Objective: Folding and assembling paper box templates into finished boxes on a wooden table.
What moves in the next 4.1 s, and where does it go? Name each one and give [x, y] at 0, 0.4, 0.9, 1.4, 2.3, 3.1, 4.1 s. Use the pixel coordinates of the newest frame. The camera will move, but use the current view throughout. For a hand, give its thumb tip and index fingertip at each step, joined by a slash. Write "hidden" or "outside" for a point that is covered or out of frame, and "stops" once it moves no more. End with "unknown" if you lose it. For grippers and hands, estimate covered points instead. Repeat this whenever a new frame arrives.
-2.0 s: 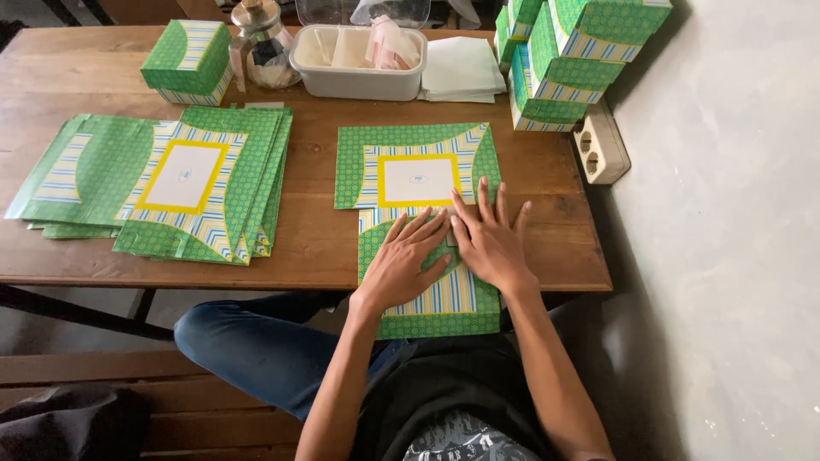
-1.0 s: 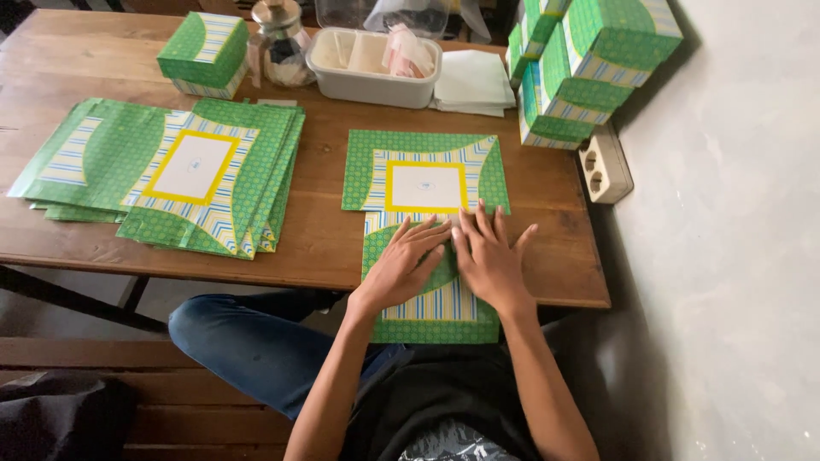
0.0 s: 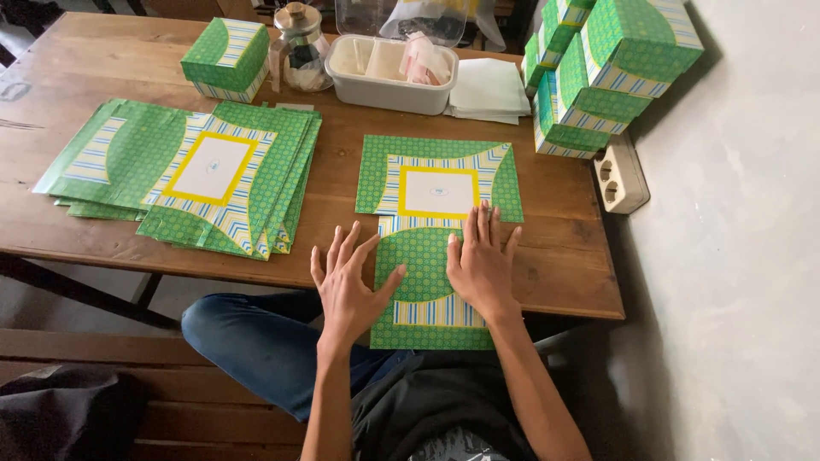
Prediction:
left hand: [409, 268]/[379, 238] [415, 260]/[380, 234] [407, 231]/[381, 209] [410, 239]/[389, 211] [448, 273]/[414, 229] [442, 301]/[411, 247] [432, 268]/[412, 238]
right hand: [452, 238]/[471, 211] [452, 238]/[471, 210] [450, 237]/[469, 210] [456, 240]/[474, 215] [456, 241]/[475, 214] [423, 261]/[417, 235] [422, 262]/[419, 235]

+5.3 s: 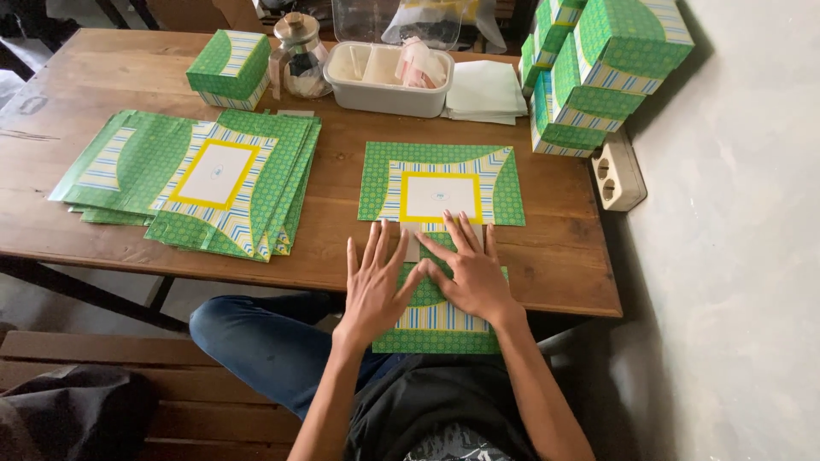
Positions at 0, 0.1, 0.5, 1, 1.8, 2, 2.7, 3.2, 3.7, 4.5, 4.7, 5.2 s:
green patterned paper box template: [439, 236] [440, 235] [440, 236] [439, 236] [438, 237] [431, 239] [556, 199] [483, 246] [456, 250] [439, 231] stops
left hand: [428, 263]/[409, 232] [427, 276]/[409, 242] [427, 285]/[408, 253] [422, 247]/[405, 220] [400, 256]/[397, 241] [394, 261]/[395, 239] [476, 278]/[501, 264] [424, 280]/[433, 281] [382, 239]/[397, 236] [438, 224]/[431, 191] [472, 276]/[471, 229] [477, 277]/[482, 237]
right hand: [418, 260]/[417, 237] [420, 262]/[417, 238] [422, 262]/[416, 237] [416, 261]/[416, 239] [497, 255]/[507, 231] [488, 260]/[491, 248] [456, 225]/[459, 221] [491, 221]/[487, 234] [547, 226]/[532, 252] [520, 272]/[520, 283] [519, 267]/[521, 275] [479, 270]/[497, 250]

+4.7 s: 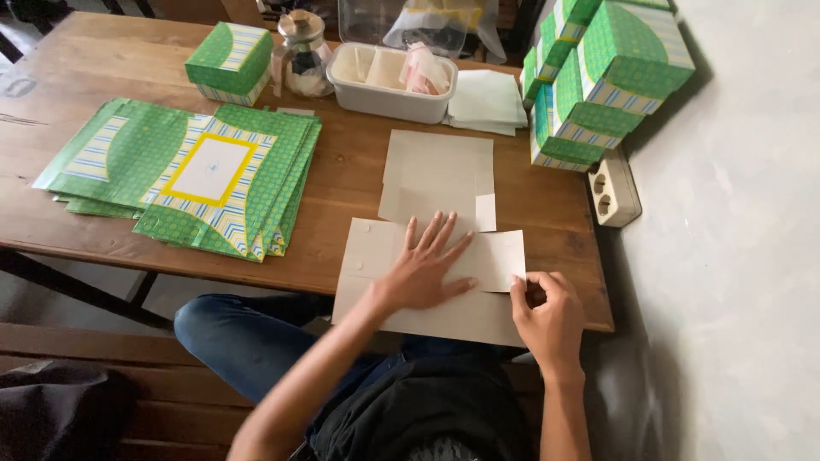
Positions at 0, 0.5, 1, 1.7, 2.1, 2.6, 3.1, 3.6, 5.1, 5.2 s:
left hand: [472, 283]/[472, 236] [478, 285]/[483, 244] [475, 281]/[477, 243] [453, 262]/[466, 233] [452, 259]/[459, 236] [450, 261]/[462, 236] [455, 266]/[462, 237] stops
right hand: [520, 277]/[521, 285] [481, 278]/[499, 259] [479, 282]/[495, 259] [459, 294]/[451, 271] [455, 321]/[460, 279] [460, 274]/[465, 244] [465, 272]/[471, 241] [469, 311]/[468, 275] [470, 320]/[469, 284] [468, 310]/[470, 275]

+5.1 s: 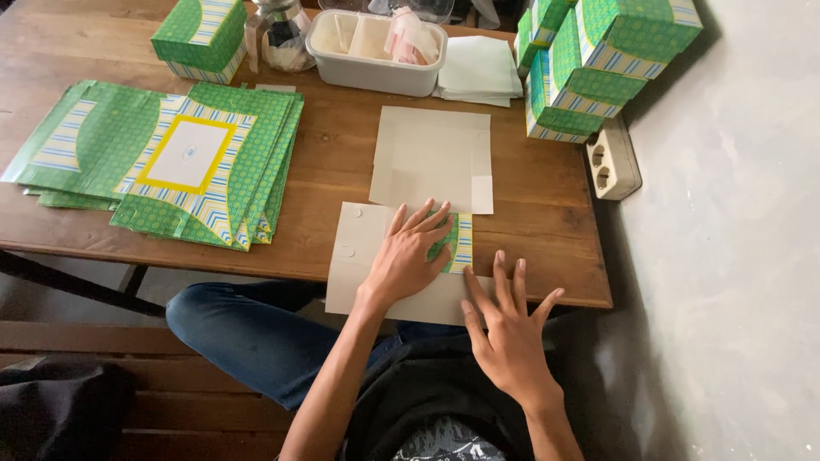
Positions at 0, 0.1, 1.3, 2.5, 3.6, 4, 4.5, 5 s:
left hand: [449, 247]/[454, 218] [449, 248]/[455, 219] [369, 241]/[356, 218] [436, 289]/[425, 237] [402, 282]/[393, 250] [407, 272]/[392, 243] [421, 229]/[399, 208] [403, 297]/[394, 267]
right hand: [464, 305]/[463, 267] [462, 294]/[464, 258] [430, 253]/[451, 217] [431, 254]/[450, 218] [419, 262]/[421, 226] [421, 262]/[414, 230] stops

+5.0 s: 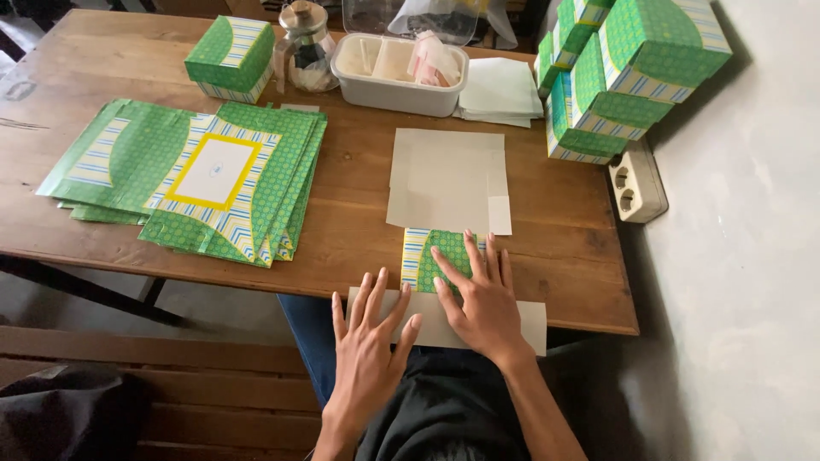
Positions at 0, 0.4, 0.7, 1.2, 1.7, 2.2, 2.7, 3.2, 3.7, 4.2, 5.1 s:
green patterned paper box template: [447, 239] [447, 242] [449, 240] [447, 241] [446, 241] [447, 242] [449, 239] [451, 239] [449, 240] [454, 232] [473, 289]
left hand: [420, 320]/[411, 288] [425, 281]/[411, 254] [431, 256]/[417, 233] [429, 285]/[416, 257] [415, 312]/[415, 278] [424, 280]/[417, 251] [426, 248]/[415, 221] [426, 280]/[415, 248] [412, 298]/[407, 261] [403, 264]/[422, 217] [384, 288]/[385, 275]
right hand: [437, 284]/[430, 253] [435, 284]/[429, 258] [433, 282]/[431, 258] [434, 284]/[430, 256] [435, 285]/[430, 253] [434, 285]/[428, 260] [431, 281]/[428, 258] [435, 281]/[430, 254] [435, 283]/[430, 252] [480, 271]/[469, 228] [552, 248]/[556, 235]

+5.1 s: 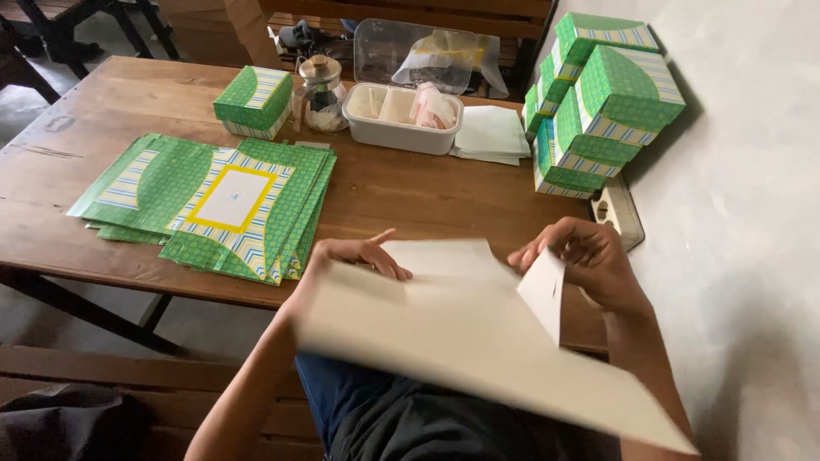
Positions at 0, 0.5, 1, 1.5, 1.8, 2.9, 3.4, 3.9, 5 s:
green patterned paper box template: [468, 301] [453, 286] [440, 288] stops
left hand: [388, 298]/[389, 287] [401, 244]/[385, 236] [400, 272]/[376, 227] [485, 300]/[481, 260] [486, 301]/[482, 261] [481, 301]/[472, 250] [479, 298]/[469, 258] [476, 295]/[468, 258] [475, 292]/[469, 260]
right hand: [537, 266]/[540, 255] [554, 237]/[549, 218] [506, 259]/[513, 249] [510, 259]/[514, 248] [518, 255]/[513, 244] [475, 283]/[475, 271] [480, 284]/[474, 276] [476, 290]/[470, 273] [468, 257]/[467, 236]

